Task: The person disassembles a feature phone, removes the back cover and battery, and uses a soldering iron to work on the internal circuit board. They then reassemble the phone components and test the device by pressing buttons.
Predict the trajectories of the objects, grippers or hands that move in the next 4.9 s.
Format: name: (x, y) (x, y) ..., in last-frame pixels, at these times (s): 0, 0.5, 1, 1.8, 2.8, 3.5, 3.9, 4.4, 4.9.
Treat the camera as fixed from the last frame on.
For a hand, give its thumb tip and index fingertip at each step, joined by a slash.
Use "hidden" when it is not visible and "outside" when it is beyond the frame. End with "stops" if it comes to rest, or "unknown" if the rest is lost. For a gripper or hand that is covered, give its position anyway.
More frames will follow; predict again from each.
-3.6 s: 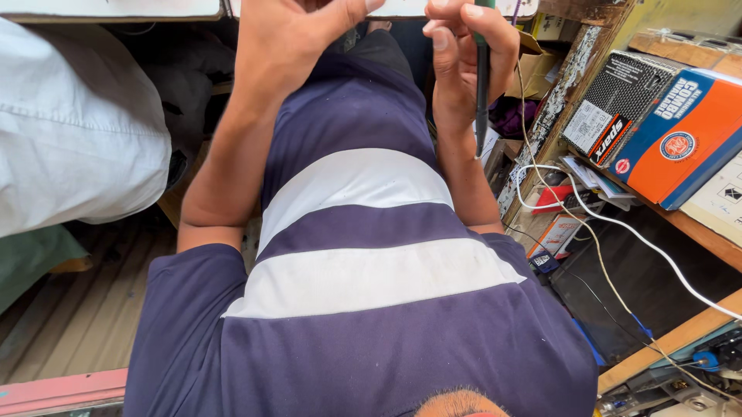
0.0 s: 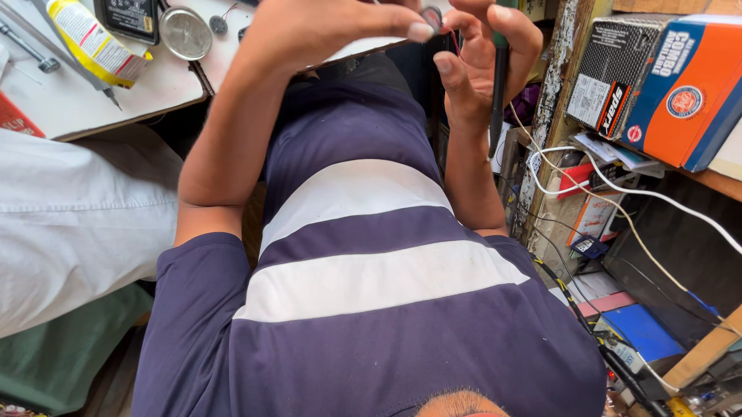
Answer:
green and black soldering iron: (501, 58) (515, 57) (543, 57) (464, 59) (455, 75) (449, 78) (458, 77) (452, 88) (465, 74)
small round phone speaker with wires: (430, 19) (459, 42) (496, 31) (408, 22) (398, 42) (393, 41) (398, 49) (402, 50) (405, 46)
left hand: (416, 23)/(410, 9) (438, 39)/(428, 19) unknown
right hand: (440, 58)/(500, 15) (457, 67)/(522, 22) (491, 48)/(555, 7) (409, 48)/(449, 21) (396, 65)/(437, 39) (390, 63)/(424, 41) (403, 72)/(441, 42) (403, 69)/(437, 52) (409, 59)/(448, 34)

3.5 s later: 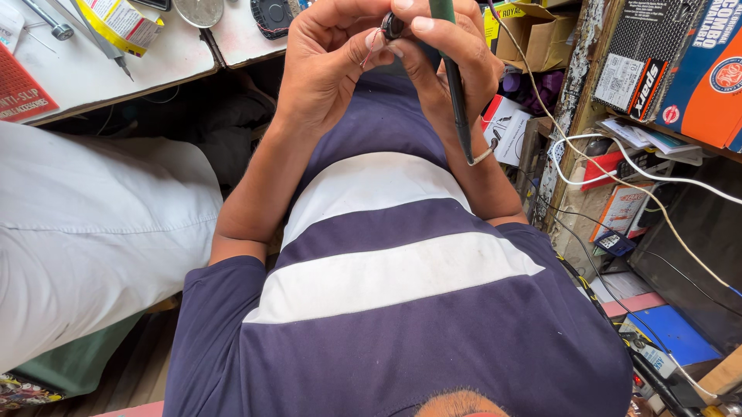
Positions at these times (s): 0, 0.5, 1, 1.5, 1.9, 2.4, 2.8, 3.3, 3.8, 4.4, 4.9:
green and black soldering iron: (451, 65) (461, 64) (454, 75) (469, 61) (455, 63) (460, 65) (466, 70) (461, 61) (460, 49) (460, 63) (452, 71)
small round phone speaker with wires: (392, 25) (398, 34) (401, 36) (405, 31) (390, 47) (390, 47) (400, 50) (393, 45) (390, 39) (389, 40) (385, 35)
left hand: (373, 34)/(381, 8) (387, 45)/(384, 17) (393, 46)/(385, 26) (386, 41)/(385, 20) (382, 53)/(373, 37) (378, 52)/(372, 36) (391, 57)/(386, 39) (381, 49)/(377, 32) (371, 45)/(374, 26) (363, 41)/(369, 28) (378, 40)/(375, 21)
right hand: (389, 49)/(423, 25) (403, 59)/(442, 25) (403, 55)/(438, 37) (410, 44)/(450, 17) (400, 60)/(436, 30) (402, 63)/(437, 32) (408, 63)/(447, 42) (409, 57)/(443, 25) (404, 41)/(439, 7) (398, 63)/(443, 33) (394, 54)/(430, 24)

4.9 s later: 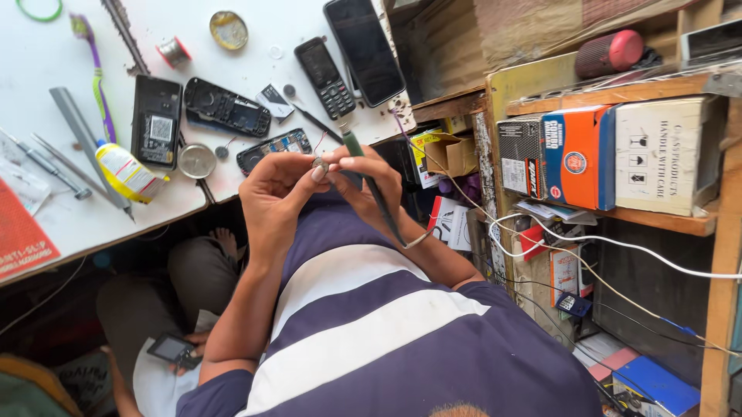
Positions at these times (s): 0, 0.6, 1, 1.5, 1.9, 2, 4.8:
green and black soldering iron: (370, 182) (387, 175) (422, 128) (411, 93) (393, 58) (389, 54) (393, 131)
small round phone speaker with wires: (320, 168) (313, 168) (300, 160) (297, 156) (284, 135) (284, 132) hidden
left hand: (317, 172)/(313, 161) (308, 173)/(304, 162) (293, 165)/(293, 154) (292, 154)/(300, 142) (280, 146)/(288, 125) (280, 140)/(289, 121) (273, 75)/(273, 68)
right hand: (329, 178)/(347, 158) (350, 172)/(361, 152) (391, 126)/(404, 106) (384, 84)/(395, 64) (371, 50)/(379, 29) (369, 42)/(376, 21) (372, 120)/(382, 107)

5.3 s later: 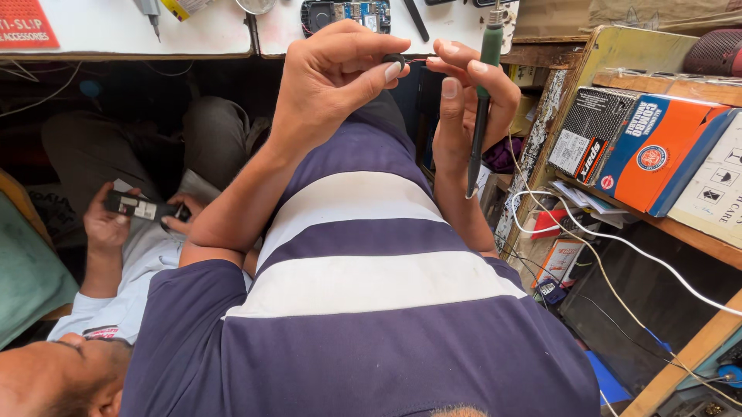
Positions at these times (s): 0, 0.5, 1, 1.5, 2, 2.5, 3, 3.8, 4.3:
green and black soldering iron: (483, 95) (474, 93) (482, 87) (473, 91) (472, 91) (471, 94) (472, 88) (452, 100) (439, 99)
small round phone speaker with wires: (394, 61) (400, 77) (392, 77) (390, 97) (394, 99) (397, 100) (400, 102) hidden hidden
left hand: (393, 70)/(403, 39) (395, 82)/(406, 58) (390, 83)/(400, 58) (398, 93)/(402, 80) (399, 89)/(396, 86) (403, 89)/(399, 84) (398, 87)/(410, 85) (383, 91)/(385, 87) (376, 88)/(381, 85)
right hand: (450, 83)/(478, 65) (437, 80)/(465, 63) (433, 76)/(475, 59) (421, 87)/(464, 62) (422, 88)/(461, 62) (419, 89)/(462, 65) (423, 86)/(467, 61) (409, 99)/(441, 79) (393, 102)/(423, 75)

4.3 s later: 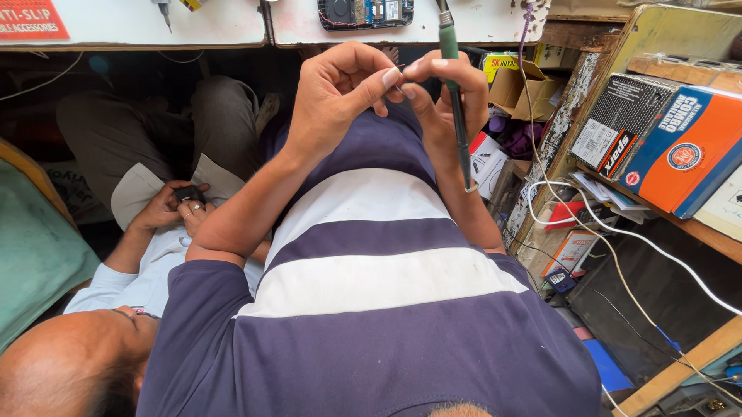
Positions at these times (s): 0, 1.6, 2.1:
green and black soldering iron: (454, 90) (427, 84) (428, 86)
left hand: (389, 76)/(394, 73) (339, 46)/(330, 58) unknown
right hand: (407, 91)/(439, 65) (407, 67)/(417, 54) (406, 68)/(417, 55)

